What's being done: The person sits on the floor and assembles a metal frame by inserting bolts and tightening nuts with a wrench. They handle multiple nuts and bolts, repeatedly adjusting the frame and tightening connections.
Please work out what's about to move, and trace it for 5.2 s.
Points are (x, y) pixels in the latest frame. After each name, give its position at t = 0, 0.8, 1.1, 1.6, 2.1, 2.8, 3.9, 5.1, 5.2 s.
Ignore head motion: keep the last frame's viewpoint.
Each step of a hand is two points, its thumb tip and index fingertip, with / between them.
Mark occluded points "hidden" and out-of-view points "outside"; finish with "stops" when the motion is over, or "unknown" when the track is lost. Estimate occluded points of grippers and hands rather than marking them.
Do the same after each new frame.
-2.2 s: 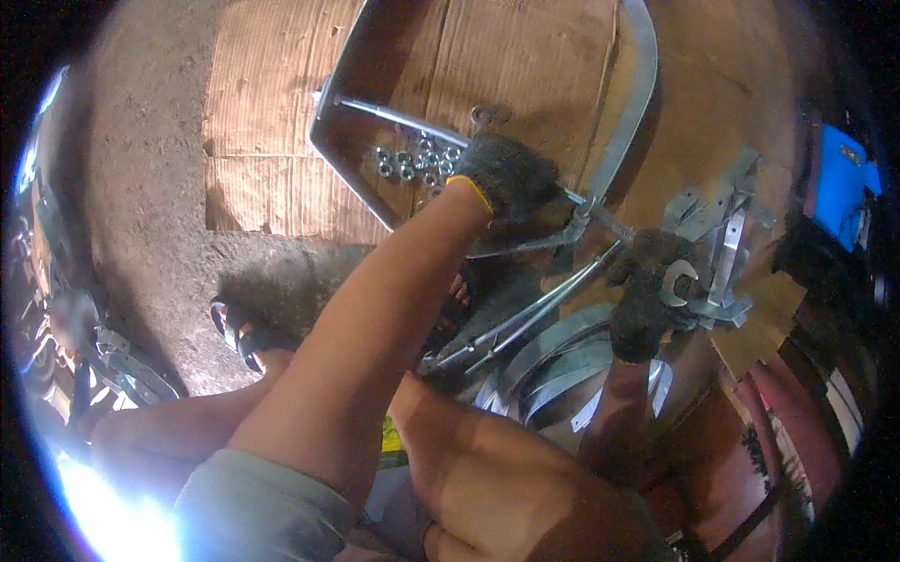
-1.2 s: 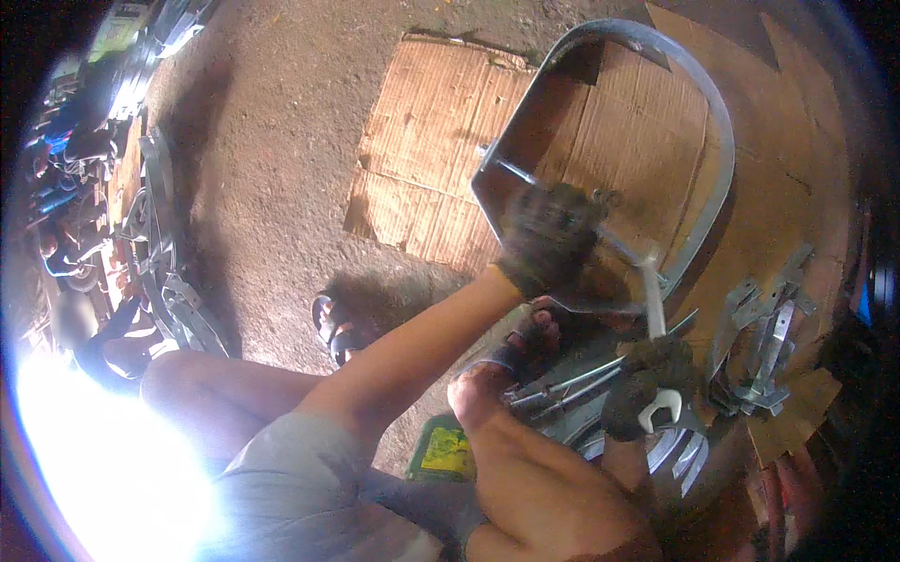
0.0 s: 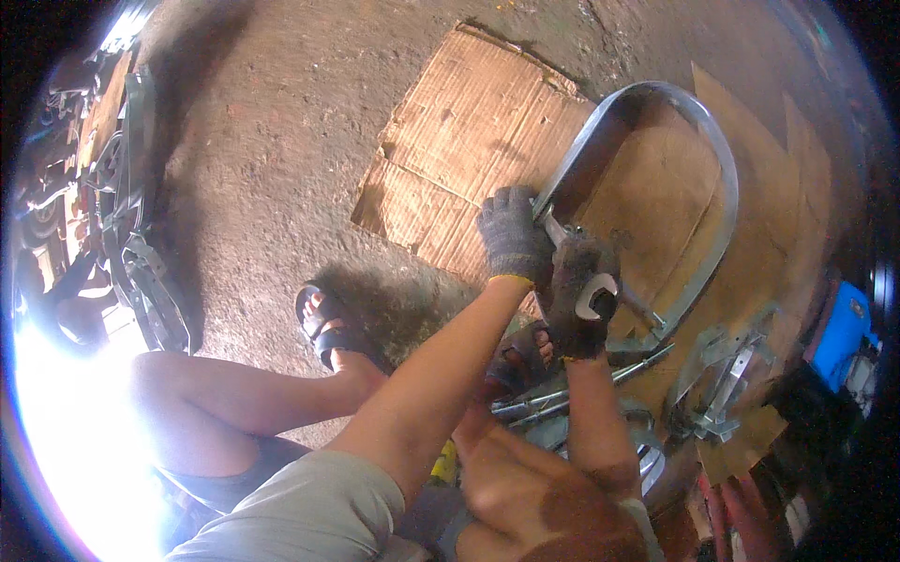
D-shaped metal frame with cross bolt and nuts: (636, 218) (637, 218) (632, 217) (643, 223) (645, 225) (626, 227) (642, 238) (620, 211) (620, 215)
silver open-end wrench: (574, 260) (623, 202) (572, 259) (607, 191) (709, 364) (699, 350) (659, 385) (658, 368) (658, 370)
left hand: (537, 215)/(531, 193) (534, 213)/(531, 190) (535, 213)/(527, 191) (545, 216)/(534, 197) (560, 225)/(566, 188) (624, 294)/(617, 289) (645, 287)/(650, 263) (566, 121)/(575, 88) (567, 123)/(571, 91)
right hand: (549, 262)/(562, 247) (646, 160)/(632, 176) (554, 260)/(562, 243) (602, 157)/(588, 170) (722, 358)/(716, 364) (716, 341)/(708, 338) (657, 410)/(665, 391) (651, 395)/(659, 370) (649, 395)/(659, 368)

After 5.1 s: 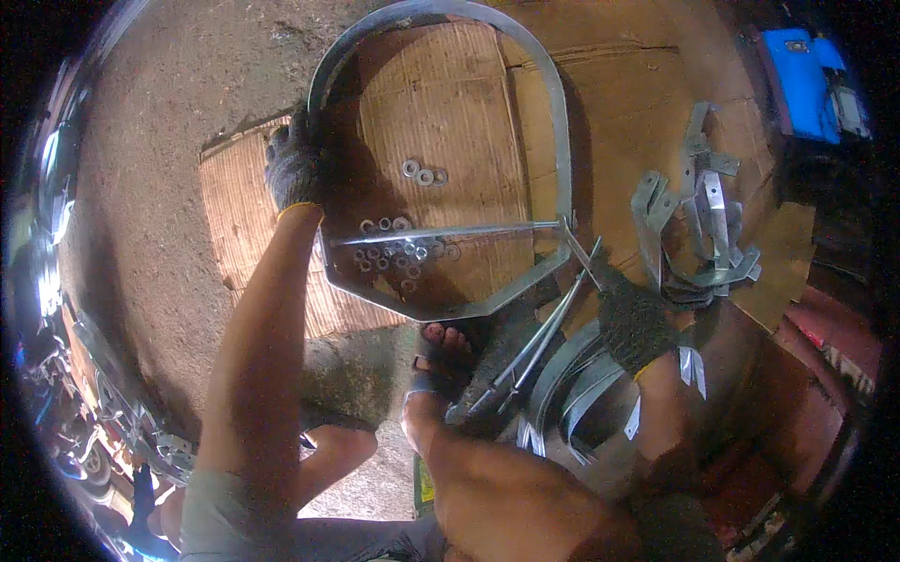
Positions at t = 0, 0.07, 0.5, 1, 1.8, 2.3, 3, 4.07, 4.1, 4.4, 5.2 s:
D-shaped metal frame with cross bolt and nuts: (439, 162) (444, 164) (451, 159) (457, 160) (456, 167) (459, 169) (455, 165) (455, 165) (457, 165) (459, 166) (458, 157)
silver open-end wrench: (596, 275) (597, 278) (586, 286) (615, 277) (628, 227) (603, 294) (624, 202) (607, 295) (610, 292) (635, 237) (595, 295)
left hand: (325, 138)/(309, 107) (327, 138)/(312, 111) (331, 138)/(315, 122) (329, 137)/(322, 122) (343, 132)/(322, 119) (327, 131)/(313, 114) (339, 133)/(315, 120) (326, 129)/(311, 108) (326, 132)/(312, 111) (332, 131)/(313, 109) (327, 137)/(312, 117)
right hand: (607, 308)/(600, 277) (606, 309)/(598, 274) (580, 318)/(583, 296) (621, 314)/(618, 299) (629, 227)/(624, 219) (603, 328)/(601, 308) (646, 199)/(623, 193) (618, 312)/(613, 286) (622, 310)/(617, 283) (637, 239)/(630, 221) (590, 339)/(579, 313)

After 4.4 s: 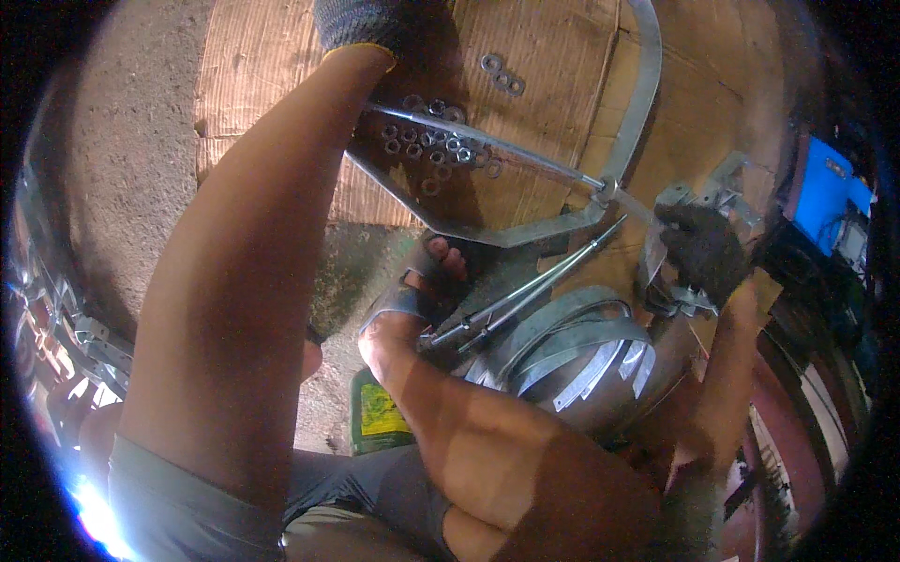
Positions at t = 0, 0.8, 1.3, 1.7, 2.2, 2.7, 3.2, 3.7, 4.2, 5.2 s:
D-shaped metal frame with cross bolt and nuts: (503, 84) (507, 76) (483, 41) (483, 41) (483, 41) (483, 41) (483, 41) (532, 73) stops
silver open-end wrench: (667, 232) (604, 266) hidden hidden hidden hidden outside (555, 154) (461, 166) (514, 78)
left hand: outside outside (90, 185)/(91, 122) (103, 223)/(104, 172) (105, 244)/(102, 198) (113, 230)/(111, 182) (250, 230)/(240, 174) (383, 123)/(366, 89) (401, 110)/(378, 85) (387, 120)/(367, 86)
right hand: (670, 234)/(665, 214) (584, 306)/(581, 277) unknown

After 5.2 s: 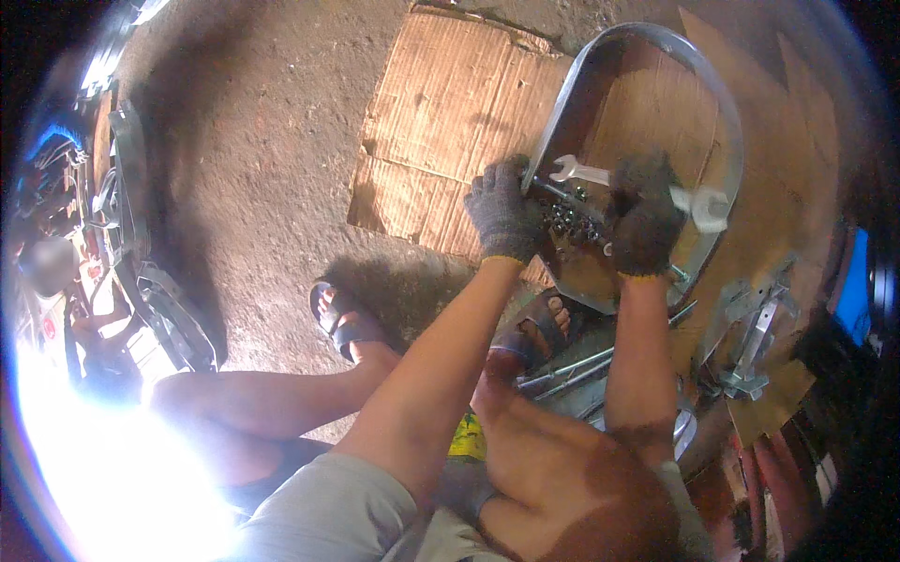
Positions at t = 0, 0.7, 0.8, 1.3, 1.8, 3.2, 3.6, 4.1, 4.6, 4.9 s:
silver open-end wrench: (640, 188) (602, 185) (575, 148) (544, 215) (567, 113) (563, 237) (588, 188) (646, 269) (665, 362) (661, 363)
left hand: (529, 192)/(518, 160) (532, 187)/(506, 183) (533, 184)/(507, 187) (534, 189)/(509, 181) (530, 188)/(510, 175) (534, 186)/(511, 169) (532, 189)/(509, 174) (523, 188)/(502, 176) (579, 298)/(585, 269) (611, 307)/(608, 295)
right hand: (623, 168)/(616, 184) (577, 181)/(577, 182) (554, 112)/(548, 134) (544, 224)/(541, 191) (558, 58)/(571, 85) (534, 232)/(531, 207) (562, 171)/(559, 153) (629, 264)/(618, 260) (679, 346)/(667, 342) (665, 328)/(658, 325)

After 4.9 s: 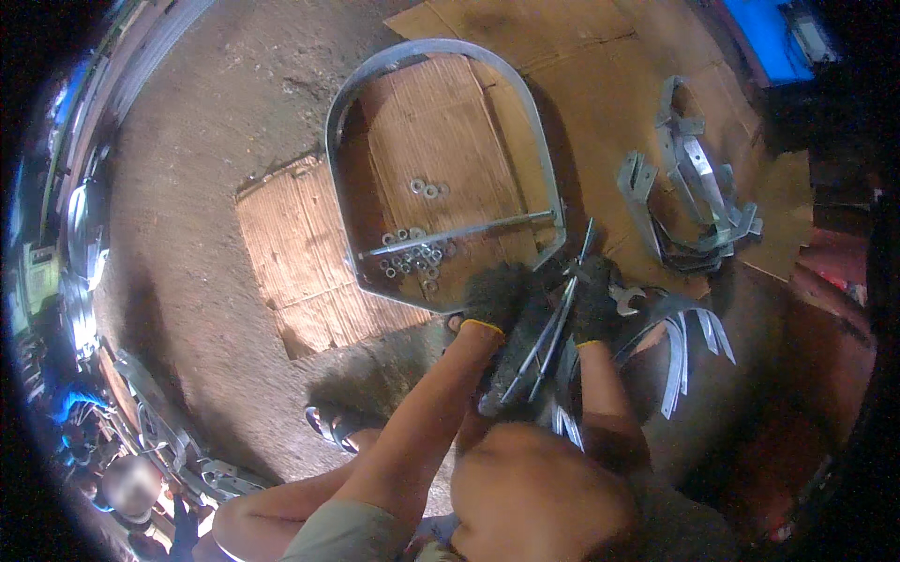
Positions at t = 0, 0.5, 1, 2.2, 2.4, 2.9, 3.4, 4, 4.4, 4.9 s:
D-shaped metal frame with cross bolt and nuts: (444, 177) (436, 158) (304, 85) (293, 247) (282, 252) (279, 251) (255, 244) (256, 245) (256, 243) (271, 238)
silver open-end wrench: (600, 288) (590, 258) (572, 270) (563, 258) (539, 266) (460, 234) (322, 223) (344, 223) (333, 214) (343, 187)
left hand: (514, 284)/(508, 276) (476, 300)/(471, 288) (302, 251)/(298, 235) (300, 343)/(295, 351) (333, 337)/(310, 335) (369, 319)/(364, 315) (339, 317)/(334, 315) (339, 317)/(334, 315) (338, 319)/(336, 315) (371, 290)/(363, 292)
right hand: (576, 259)/(569, 261) (579, 256)/(571, 258) (563, 243)/(558, 239) (557, 246)/(550, 241) (534, 255)/(528, 250) (465, 270)/(465, 264) (351, 238)/(347, 225) (364, 231)/(361, 220) (347, 225)/(353, 216) (355, 199)/(370, 196)

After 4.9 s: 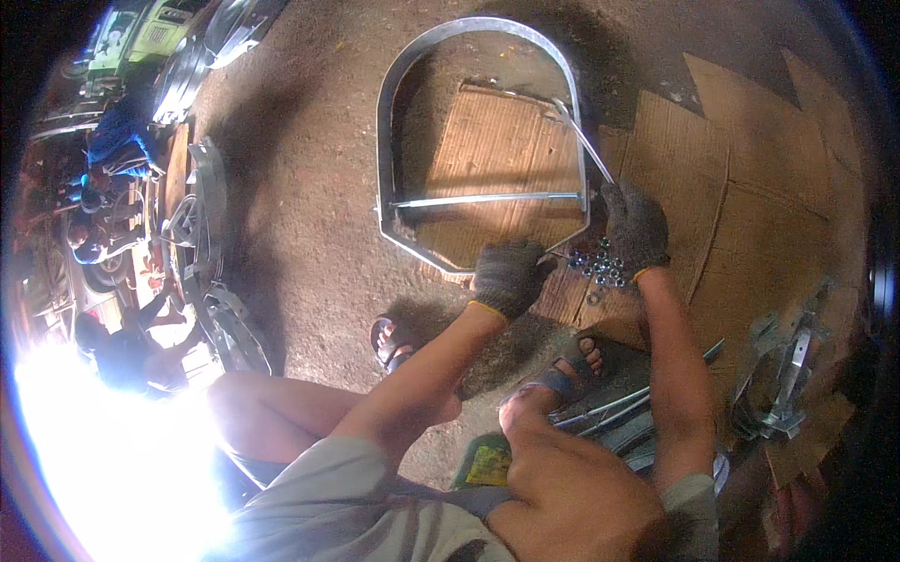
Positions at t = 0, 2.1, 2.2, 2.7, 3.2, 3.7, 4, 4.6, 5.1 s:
D-shaped metal frame with cross bolt and nuts: (484, 148) (590, 168) (597, 175) (624, 188) stops
silver open-end wrench: (602, 169) (694, 207) (699, 216) (586, 166) (550, 183) (543, 168) (535, 201) (535, 193) (542, 196)
left hand: (545, 266)/(533, 261) (475, 221)/(461, 208) (494, 219)/(481, 208) (527, 220)/(498, 206) (537, 224)/(505, 202) (528, 225)/(505, 202) (528, 220)/(507, 201) (528, 224)/(508, 198) (523, 227)/(503, 201)
right hand: (609, 189)/(614, 195) (684, 234)/(689, 236) (695, 251)/(697, 251) (591, 226)/(593, 203) (551, 222)/(557, 208) (553, 202)/(553, 198) (544, 215)/(547, 211) stops

